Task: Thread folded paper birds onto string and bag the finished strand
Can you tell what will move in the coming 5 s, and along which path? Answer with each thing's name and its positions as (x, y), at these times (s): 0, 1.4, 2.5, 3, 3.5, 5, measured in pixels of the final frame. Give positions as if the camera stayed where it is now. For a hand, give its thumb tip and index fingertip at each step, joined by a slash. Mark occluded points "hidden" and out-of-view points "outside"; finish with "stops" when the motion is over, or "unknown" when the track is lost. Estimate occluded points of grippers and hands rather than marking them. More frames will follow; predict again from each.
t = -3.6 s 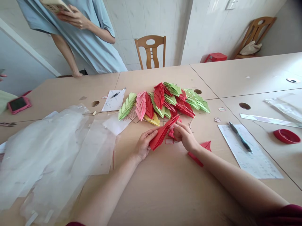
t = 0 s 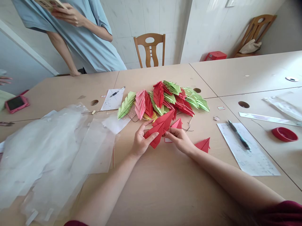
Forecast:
long stack of red folded paper birds: (159, 128) (160, 132) (149, 148) (151, 149) (151, 144) (163, 128)
left hand: (158, 133)/(153, 121) (146, 126)/(157, 131) (149, 131)/(164, 144) (154, 146)/(161, 152) unknown
right hand: (166, 132)/(166, 137) (172, 123)/(176, 130) (178, 118)/(177, 122) unknown

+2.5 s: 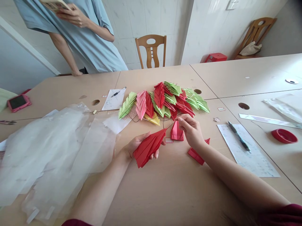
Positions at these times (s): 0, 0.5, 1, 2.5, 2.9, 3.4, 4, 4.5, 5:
long stack of red folded paper birds: (150, 148) (152, 149) (152, 143) (164, 128) (164, 128) (164, 128) (157, 126) stops
left hand: (150, 131)/(165, 144) (155, 146)/(162, 152) unknown

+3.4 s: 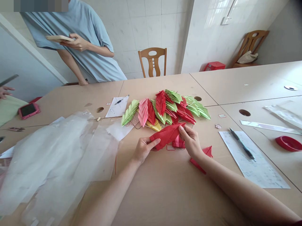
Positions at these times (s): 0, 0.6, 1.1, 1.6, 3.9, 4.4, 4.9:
long stack of red folded paper birds: (166, 135) (160, 133) (160, 133) (158, 134) (132, 145) stops
small stack of red folded paper birds: (178, 142) (178, 142) (178, 142) (178, 142) (162, 140) stops
left hand: (161, 140)/(162, 141) (153, 134)/(152, 138) (150, 133)/(152, 138) (154, 136)/(155, 134) (155, 137)/(161, 134) (153, 138)/(159, 134) (157, 137)/(159, 134)

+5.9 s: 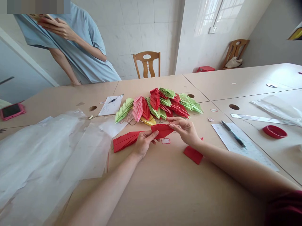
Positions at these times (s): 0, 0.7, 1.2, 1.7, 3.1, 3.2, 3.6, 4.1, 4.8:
small stack of red folded paper birds: (162, 131) (160, 127) (161, 129) (160, 129) (162, 135) (162, 136) (162, 134) (162, 137) (165, 132)
left hand: (158, 132)/(160, 137) (159, 133)/(160, 131) (161, 135)/(161, 132) (158, 133)/(158, 133) (160, 141)/(163, 139) (161, 141)/(163, 140) (159, 139)/(160, 137) (160, 141)/(164, 139) (158, 138)/(159, 137)
right hand: (171, 126)/(168, 127) (170, 126)/(172, 123) (169, 127)/(169, 129) (184, 109)/(185, 114) (168, 137)/(164, 138) (168, 137)/(164, 138) (169, 135)/(167, 135) (166, 140)/(163, 140) (170, 137)/(168, 130)

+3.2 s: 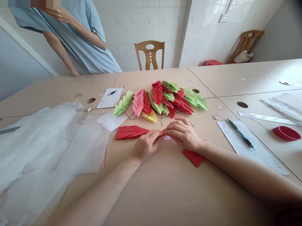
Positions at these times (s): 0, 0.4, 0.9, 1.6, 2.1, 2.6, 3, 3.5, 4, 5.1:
left hand: (162, 137)/(164, 136) (160, 135)/(161, 134) (160, 138)/(165, 136) (159, 134)/(160, 133) (162, 138)/(164, 137) (160, 134)/(161, 134) (158, 132)/(161, 131) (161, 133)/(161, 132) stops
right hand: (170, 133)/(165, 134) (171, 132)/(169, 131) (168, 137)/(164, 136) (171, 134)/(169, 126) (171, 136)/(166, 136) (172, 132)/(169, 129) (170, 133)/(169, 126) (171, 131)/(170, 130) (173, 128)/(171, 128) (177, 129)/(170, 128)

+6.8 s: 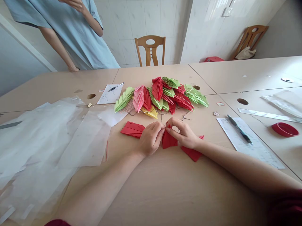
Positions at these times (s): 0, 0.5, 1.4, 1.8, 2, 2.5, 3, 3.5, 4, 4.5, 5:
small stack of red folded paper birds: (169, 138) (166, 140) (164, 124) (164, 124) (164, 124) (164, 122) (164, 124) (165, 118) (164, 121) stops
left hand: (164, 131)/(164, 135) (162, 130)/(164, 132) (157, 126)/(159, 123) (159, 128)/(160, 125) (159, 127)/(160, 126) (159, 128)/(159, 128) (160, 129)/(161, 129) (160, 127)/(158, 119) (156, 125)/(157, 124) (158, 125)/(157, 124) (162, 128)/(159, 128)
right hand: (168, 129)/(170, 132) (167, 129)/(168, 131) (172, 123)/(171, 122) (170, 125)/(167, 126) (170, 125)/(167, 126) (171, 124)/(169, 124) (171, 126)/(168, 127) (178, 117)/(176, 118) (182, 113)/(178, 112) (173, 123)/(176, 120) (169, 124)/(169, 123)

